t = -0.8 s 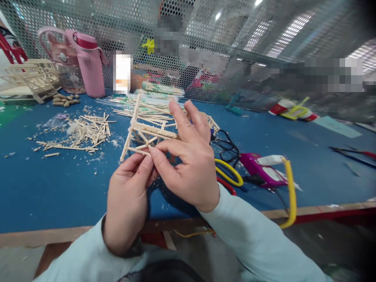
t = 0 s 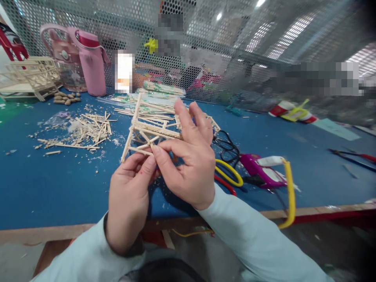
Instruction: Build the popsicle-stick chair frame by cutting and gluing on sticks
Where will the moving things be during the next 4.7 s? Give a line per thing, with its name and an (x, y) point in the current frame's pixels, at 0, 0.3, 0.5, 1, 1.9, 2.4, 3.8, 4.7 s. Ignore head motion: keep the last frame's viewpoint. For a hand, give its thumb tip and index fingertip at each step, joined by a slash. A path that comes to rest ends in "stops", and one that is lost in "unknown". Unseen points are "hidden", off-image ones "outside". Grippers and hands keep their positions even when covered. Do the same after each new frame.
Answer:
wooden stick chair frame: (152, 128) (152, 129) (153, 129) (152, 131) (158, 120) (160, 130) (142, 142) (142, 145)
short wooden stick piece: (148, 142) (151, 147) (150, 144) (150, 149) (146, 167) hidden (129, 166) (138, 166)
left hand: (157, 152)/(155, 154) (157, 152)/(155, 155) (155, 153)/(153, 155) (157, 155)/(155, 159) (137, 141)/(148, 138) (151, 150)/(157, 155) (139, 167)/(143, 168) (144, 167)/(144, 172)
right hand: (160, 148)/(156, 153) (162, 149)/(154, 153) (158, 149)/(156, 153) (159, 149)/(155, 155) (161, 177)/(148, 175) (144, 175)/(142, 178) (141, 163)/(137, 169) (146, 161)/(140, 161)

